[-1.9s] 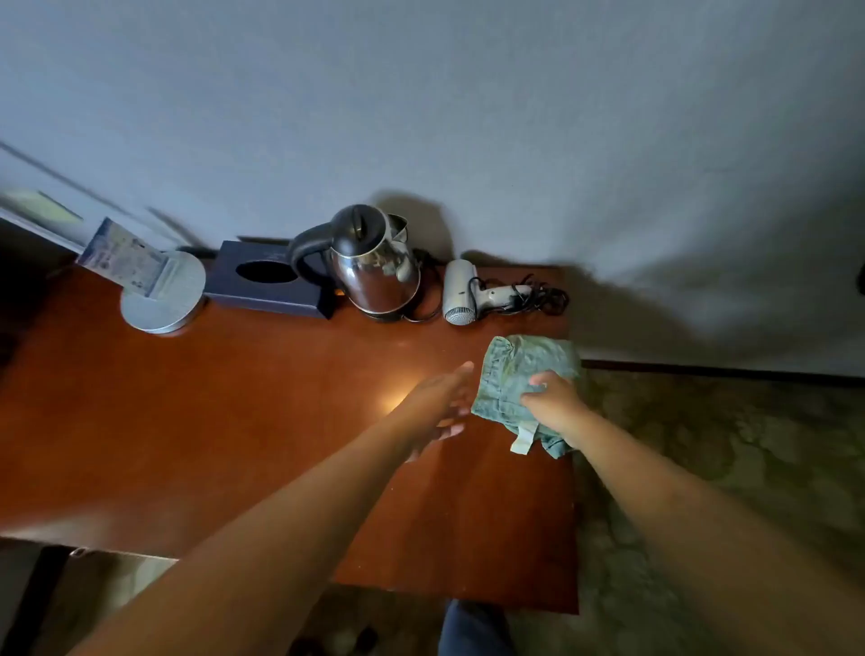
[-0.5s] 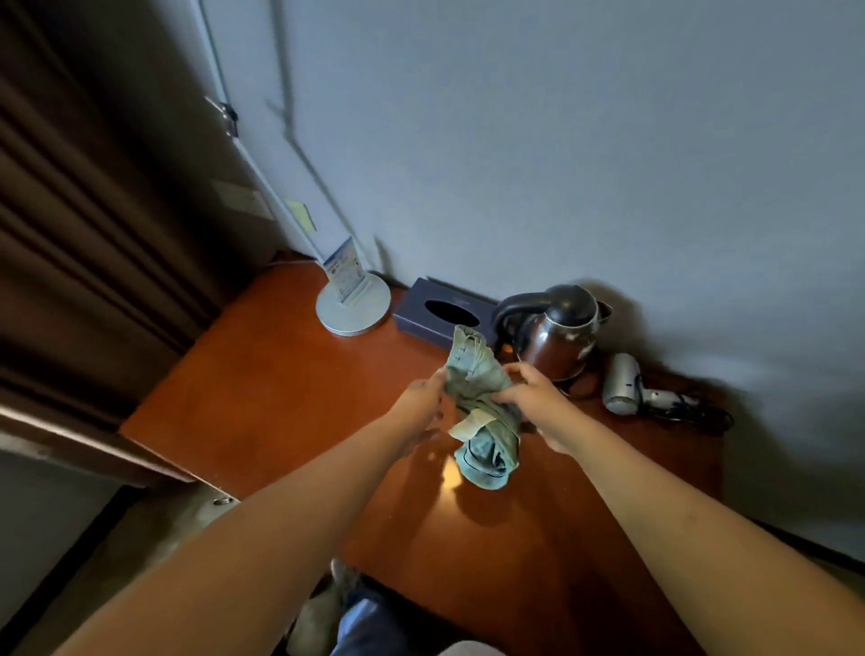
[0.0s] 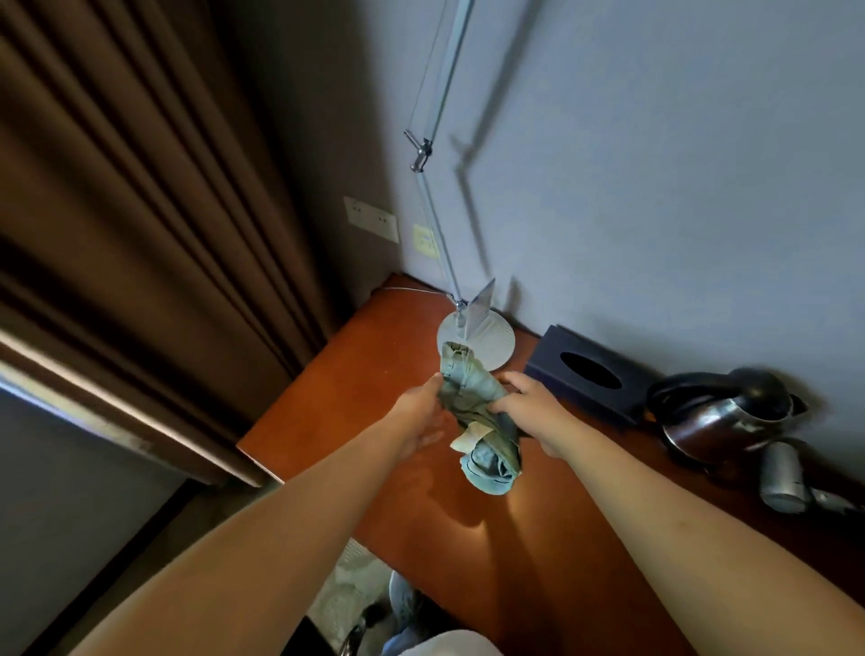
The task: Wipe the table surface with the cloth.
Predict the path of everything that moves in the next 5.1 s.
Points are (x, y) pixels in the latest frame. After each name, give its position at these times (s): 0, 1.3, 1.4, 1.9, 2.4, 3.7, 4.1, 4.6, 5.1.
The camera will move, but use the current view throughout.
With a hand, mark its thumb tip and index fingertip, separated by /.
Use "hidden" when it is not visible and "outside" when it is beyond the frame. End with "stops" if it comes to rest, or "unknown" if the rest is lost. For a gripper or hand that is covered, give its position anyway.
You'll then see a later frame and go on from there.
green cloth: (480, 419) (397, 332) (398, 331) (401, 294) (396, 314) (396, 332) (433, 402) (446, 401) (445, 398)
left hand: (438, 379)/(443, 396) (375, 343)/(367, 316) (381, 344)/(386, 317) (389, 301)/(389, 283) (385, 323)/(382, 305) (392, 350)/(388, 324) (428, 362)/(420, 369) (457, 256)/(445, 262) (455, 260)/(452, 273)
right hand: (492, 409)/(486, 386) (389, 349)/(395, 334) (388, 350)/(398, 334) (393, 308)/(402, 293) (388, 331)/(394, 317) (392, 353)/(396, 334) (440, 417)/(435, 397) (456, 416)/(445, 400) (454, 416)/(446, 398)

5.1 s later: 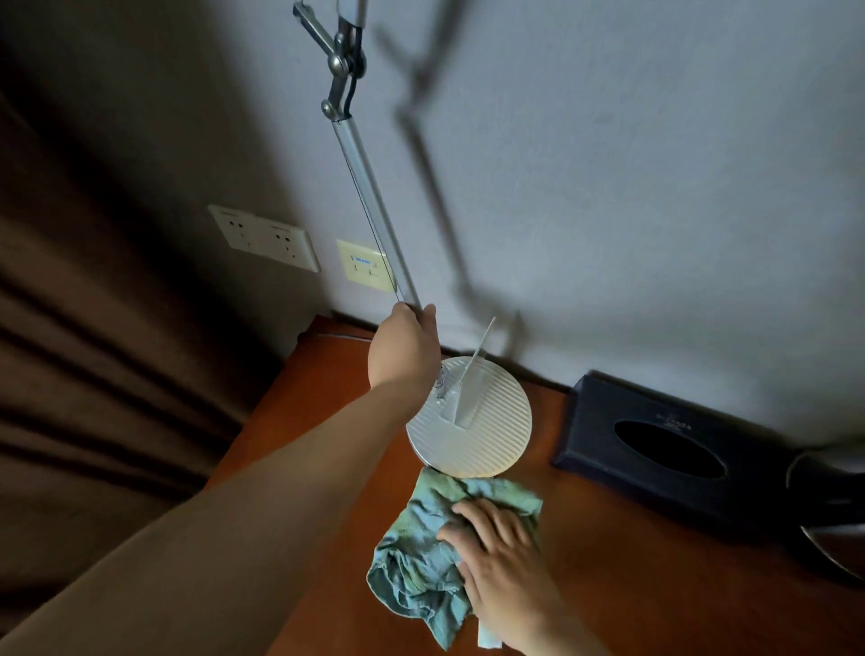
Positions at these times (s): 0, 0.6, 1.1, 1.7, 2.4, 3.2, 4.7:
green cloth: (443, 544) (439, 519) (456, 415) (447, 429) (451, 412) (500, 435) (504, 507)
silver desk lamp with sign card: (468, 413) (389, 389) (344, 379) (338, 370) stops
left hand: (426, 300)/(421, 321) (329, 276)/(332, 300) (269, 262)/(280, 285) (268, 270)/(269, 290) (403, 426)/(411, 407) (460, 468)/(469, 429) (483, 525)/(472, 494)
right hand: (466, 578)/(445, 544) (450, 550)/(437, 513) (457, 439)/(444, 401) (446, 475)/(422, 432) (439, 441)/(415, 398) (473, 463)/(461, 412) (485, 536)/(470, 478)

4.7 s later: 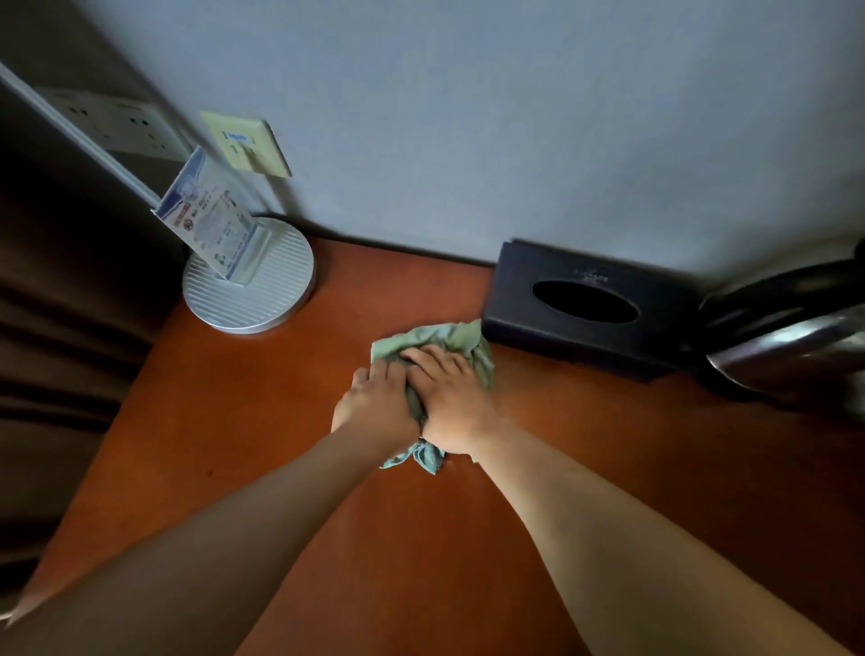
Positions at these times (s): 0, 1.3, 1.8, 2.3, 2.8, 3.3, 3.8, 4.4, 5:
green cloth: (432, 381) (497, 373) (418, 341) (530, 329) (413, 333) (586, 367) (553, 393) (567, 354) (803, 487)
dark blue tissue box: (587, 308) (486, 264) (401, 251) (385, 246) (375, 249) (420, 284) (405, 270) stops
left hand: (411, 400)/(401, 375) (499, 297)/(507, 268) (418, 286)/(425, 243) (397, 280)/(406, 239) (379, 284)/(390, 235) (435, 319)/(448, 281) (409, 299)/(423, 276) (544, 370)/(554, 336) (787, 491)/(760, 449)
right hand: (415, 409)/(397, 361) (499, 390)/(483, 334) (435, 334)/(438, 328) (512, 344)/(512, 294) (427, 319)/(434, 287) (585, 391)/(576, 334) (557, 424)/(530, 362) (535, 376)/(542, 317) (770, 493)/(762, 430)

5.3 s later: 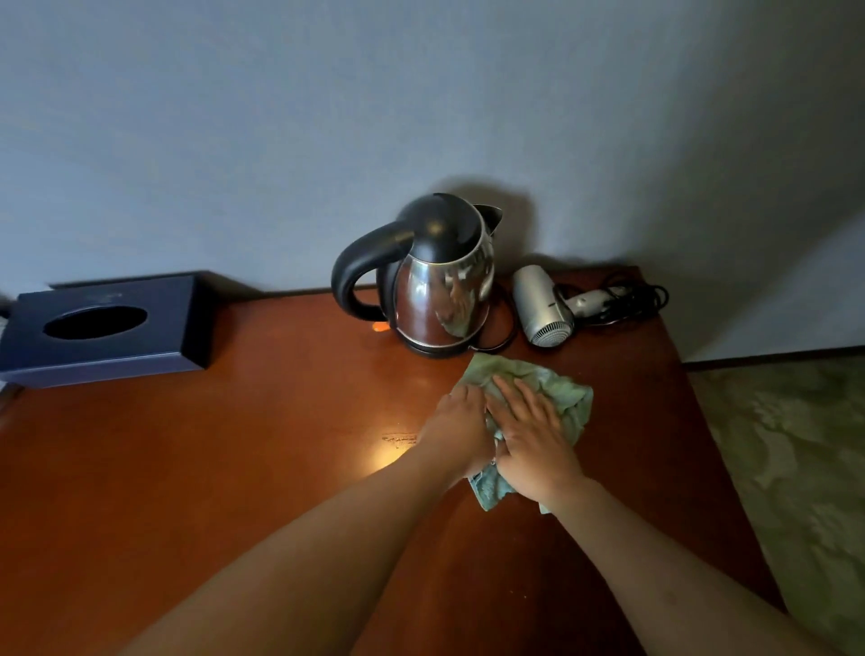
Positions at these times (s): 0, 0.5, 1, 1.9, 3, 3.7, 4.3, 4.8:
green cloth: (524, 419) (421, 419) (408, 419) (410, 416) (393, 380) (388, 330) (436, 333) (459, 374)
steel electric kettle: (435, 277) (435, 277) (440, 276) (316, 287) (222, 287) stops
left hand: (493, 429)/(481, 396) (380, 396)/(374, 399) (378, 299)/(382, 282) (228, 304)/(232, 271) (303, 396)/(309, 387) (372, 354)/(356, 308) (423, 356)/(412, 307) (444, 392)/(440, 361)
right hand: (499, 443)/(483, 386) (407, 440)/(383, 379) (415, 436)/(385, 390) (414, 436)/(385, 389) (362, 382)/(372, 347) (365, 330)/(359, 300) (422, 334)/(413, 300) (444, 392)/(448, 355)

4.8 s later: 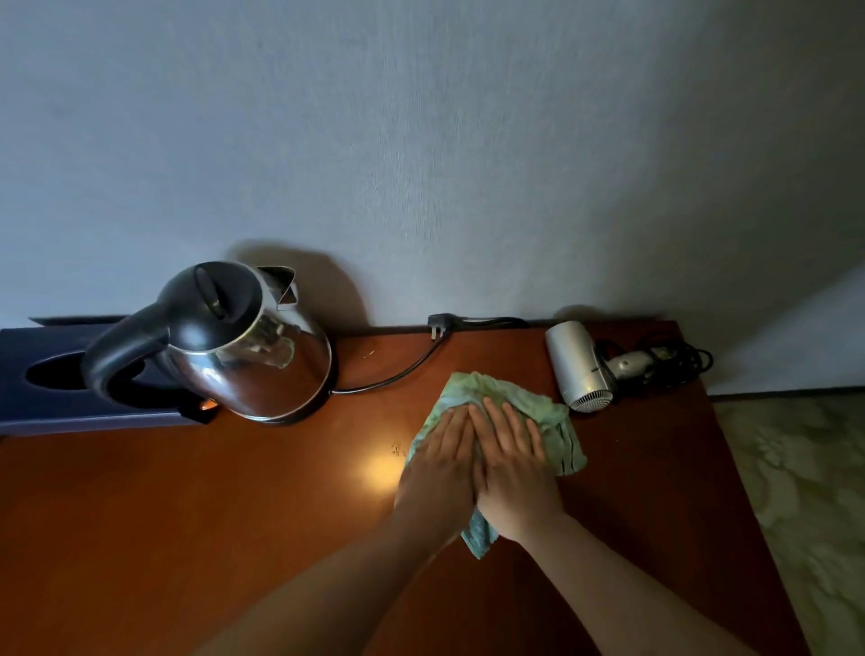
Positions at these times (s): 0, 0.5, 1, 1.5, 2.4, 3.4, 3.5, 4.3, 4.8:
green cloth: (492, 440) (488, 376) (557, 487) (645, 507) (535, 419) (651, 383) (643, 401) (666, 436) (668, 485)
silver hair dryer: (599, 365) (599, 365) (599, 365) (597, 353) (490, 322) (510, 322) (505, 325) (515, 338) (526, 343)
left hand: (478, 463)/(471, 422) (475, 385)/(474, 344) (537, 508)/(531, 456) (644, 410)/(643, 369) (519, 349)/(532, 311) (534, 355)/(553, 312) (530, 357)/(548, 314) (542, 366)/(554, 337) (567, 384)/(589, 323)
right hand: (475, 458)/(477, 414) (471, 378)/(478, 335) (531, 513)/(527, 463) (630, 502)/(631, 454) (493, 398)/(498, 366) (634, 367)/(648, 333) (611, 390)/(621, 352) (648, 432)/(651, 383) (645, 485)/(643, 429)

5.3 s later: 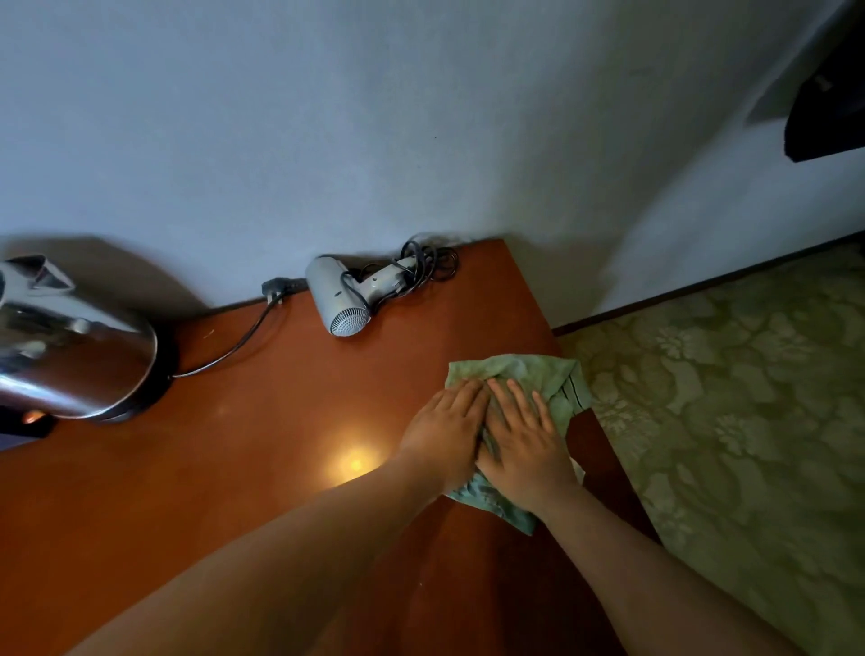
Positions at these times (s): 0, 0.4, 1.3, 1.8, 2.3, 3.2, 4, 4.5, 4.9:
green cloth: (514, 426) (517, 421) (514, 319) (584, 454) (640, 592) (546, 395) (550, 406) (583, 617) (564, 624)
left hand: (481, 435)/(490, 377) (486, 433)/(480, 374) (493, 326)/(470, 292) (561, 461)/(539, 414) (619, 611)/(595, 548) (520, 401)/(497, 362) (529, 420)/(502, 381) outside/(519, 598) outside/(499, 600)
right hand: (476, 448)/(489, 398) (486, 437)/(484, 387) (491, 330)/(472, 296) (570, 468)/(540, 414) (612, 610)/(589, 545) (528, 408)/(505, 370) (526, 407)/(506, 370) (543, 641)/(524, 573) (521, 635)/(503, 569)

